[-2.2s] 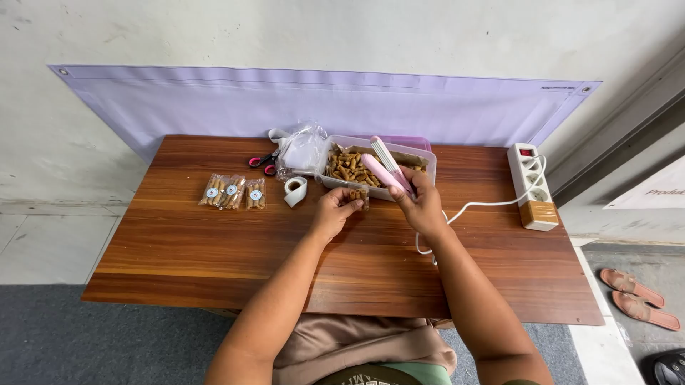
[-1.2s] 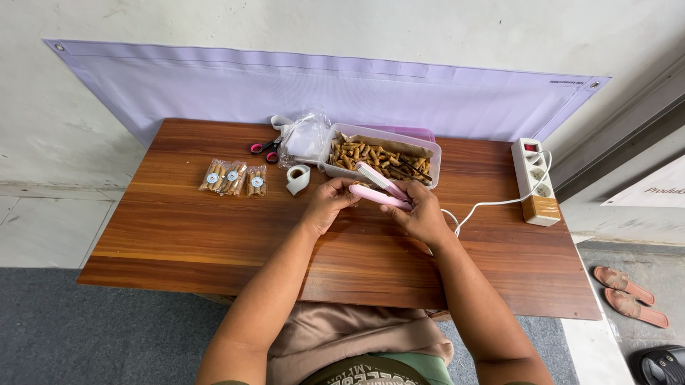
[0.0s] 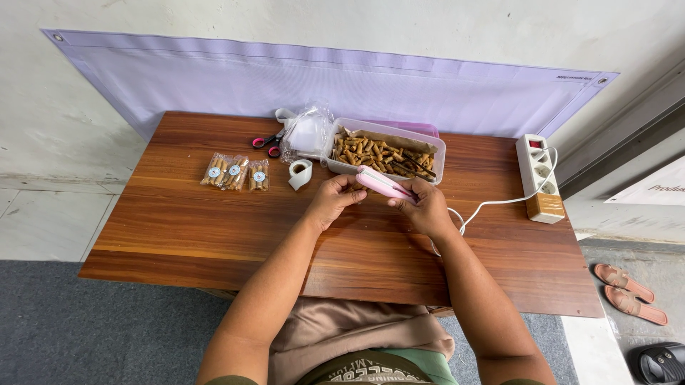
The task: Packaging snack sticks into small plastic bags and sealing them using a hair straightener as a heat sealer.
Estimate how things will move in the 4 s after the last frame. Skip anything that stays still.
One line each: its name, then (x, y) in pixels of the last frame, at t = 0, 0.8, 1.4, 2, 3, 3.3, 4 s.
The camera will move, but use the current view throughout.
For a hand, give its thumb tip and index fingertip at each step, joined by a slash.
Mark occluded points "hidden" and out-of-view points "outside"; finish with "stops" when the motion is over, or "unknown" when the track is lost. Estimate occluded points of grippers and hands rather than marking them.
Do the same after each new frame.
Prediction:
right hand: (389, 201)/(397, 185) (390, 196)/(392, 200) (389, 197)/(392, 198) (382, 201)/(384, 185) (382, 200)/(390, 194) stops

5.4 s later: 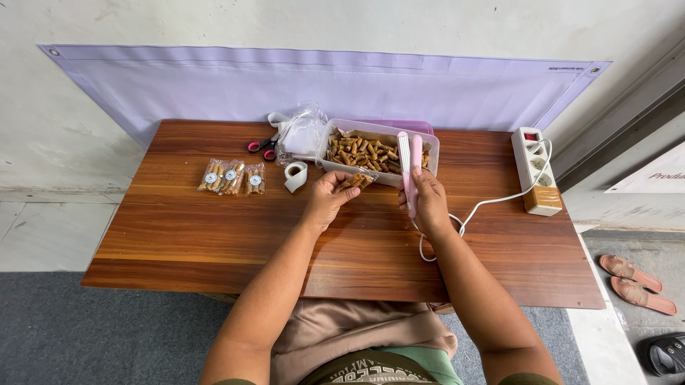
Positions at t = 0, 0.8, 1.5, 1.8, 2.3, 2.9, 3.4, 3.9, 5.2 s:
pink hair straightener: (410, 172) (411, 174) (399, 178) (394, 179) (395, 177) (406, 174) (398, 176) (389, 177) (402, 178)
small clear bag of snack sticks: (360, 180) (376, 196) (368, 206) (369, 214) (367, 205) (372, 198) (369, 193) (361, 184) (356, 182)
left hand: (363, 189)/(355, 177) (376, 205)/(373, 191) (368, 193)/(366, 190) (374, 201)/(373, 197) (369, 194)/(367, 190) (370, 201)/(369, 189) (367, 195)/(362, 182) (355, 187)/(351, 175) (340, 178)/(338, 173)
right hand: (416, 169)/(404, 175) (385, 193)/(395, 177) (376, 199)/(386, 179) (374, 202)/(382, 184) (375, 198)/(385, 182) (382, 191)/(393, 177) (378, 194)/(388, 181) (373, 194)/(380, 185) (393, 196)/(399, 188)

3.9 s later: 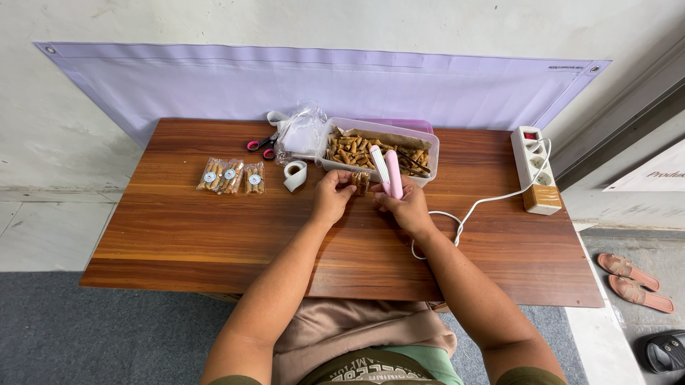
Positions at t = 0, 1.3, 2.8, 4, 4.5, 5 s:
pink hair straightener: (389, 176) (401, 177) (471, 171) (468, 179) stops
white roll of sticker labels: (294, 173) (294, 173) (294, 173) (295, 171) (308, 173) (357, 189)
left hand: (354, 186)/(351, 174) (340, 177)/(337, 172) (456, 181)/(460, 180) (303, 181)/(288, 173) (313, 182)/(306, 175) (356, 202)/(350, 193)
right hand: (372, 193)/(380, 184) (392, 195)/(399, 187) (467, 189)/(484, 178) (357, 217)/(354, 216) (363, 210)/(359, 207) (360, 207)/(366, 174)

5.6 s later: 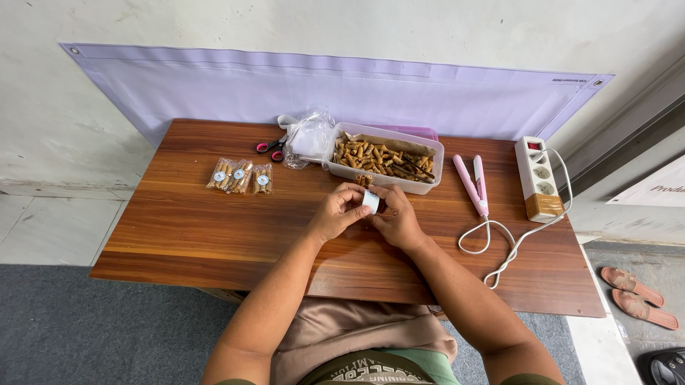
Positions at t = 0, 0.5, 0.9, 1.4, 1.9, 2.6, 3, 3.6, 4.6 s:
white roll of sticker labels: (369, 201) (367, 199) (369, 202) (365, 201) (364, 201) (305, 177) stops
round white sticker label: hidden (369, 197) (373, 202) (372, 202) (384, 190) (374, 196) (373, 196) (366, 208) (371, 203)
left hand: (369, 209)/(366, 205) (369, 207)/(365, 206) (370, 213)/(364, 210) (370, 212)/(363, 209) (368, 209)/(360, 208) (314, 184)/(302, 177) (367, 195)/(365, 207) (363, 202)/(363, 208) (365, 208)/(367, 205)
right hand: (365, 213)/(371, 188) (371, 212)/(372, 189) (370, 208)/(372, 195) (372, 205)/(372, 198) (391, 189)/(387, 193) (378, 193)/(377, 205) (380, 195)/(380, 204) (370, 208)/(378, 207) (376, 206)/(377, 204)

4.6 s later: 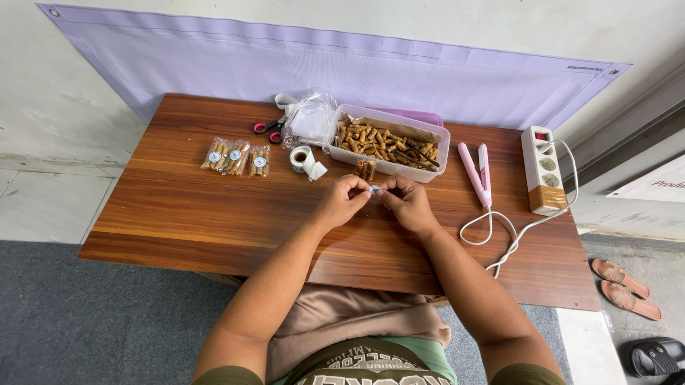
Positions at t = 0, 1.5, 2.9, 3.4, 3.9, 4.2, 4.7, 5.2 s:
left hand: (368, 194)/(370, 191) (370, 186)/(369, 171) (369, 190)/(370, 172) (370, 190)/(371, 172) (370, 191)/(371, 174) (372, 187)/(371, 173) (368, 181)/(367, 171) (368, 178)/(366, 168)
right hand: (379, 192)/(380, 191) (377, 184)/(379, 185) (377, 186)/(379, 187) (378, 185)/(379, 188) (377, 186)/(379, 188) (377, 187)/(379, 187) (375, 191)/(375, 183) (372, 195)/(375, 177)

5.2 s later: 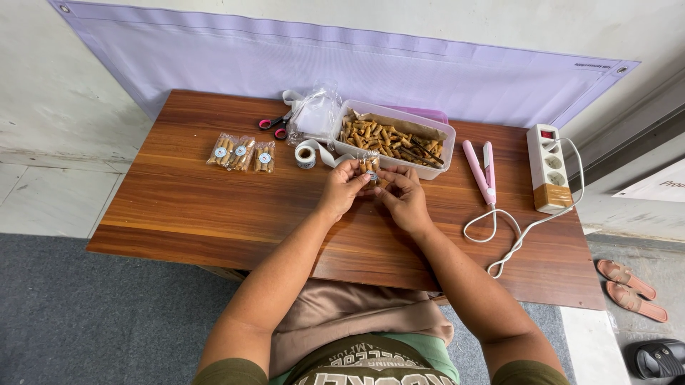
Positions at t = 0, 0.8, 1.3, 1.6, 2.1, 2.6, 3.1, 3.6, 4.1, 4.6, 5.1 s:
left hand: (371, 174)/(370, 164) (377, 182)/(376, 174) (371, 179)/(374, 174) (376, 182)/(375, 175) (374, 187)/(376, 177) (374, 193)/(376, 175) (374, 188)/(375, 175) (375, 190)/(377, 176) (368, 174)/(372, 171) (367, 176)/(366, 169) (330, 153)/(330, 149)
right hand: (376, 190)/(378, 172) (377, 183)/(381, 179) (375, 182)/(377, 180) (381, 179)/(377, 182) (379, 178)/(377, 184) (377, 180)/(378, 183) (379, 181)/(378, 185) (375, 184)/(378, 184) (381, 179)/(378, 186) (377, 183)/(377, 177) (365, 185)/(375, 167)

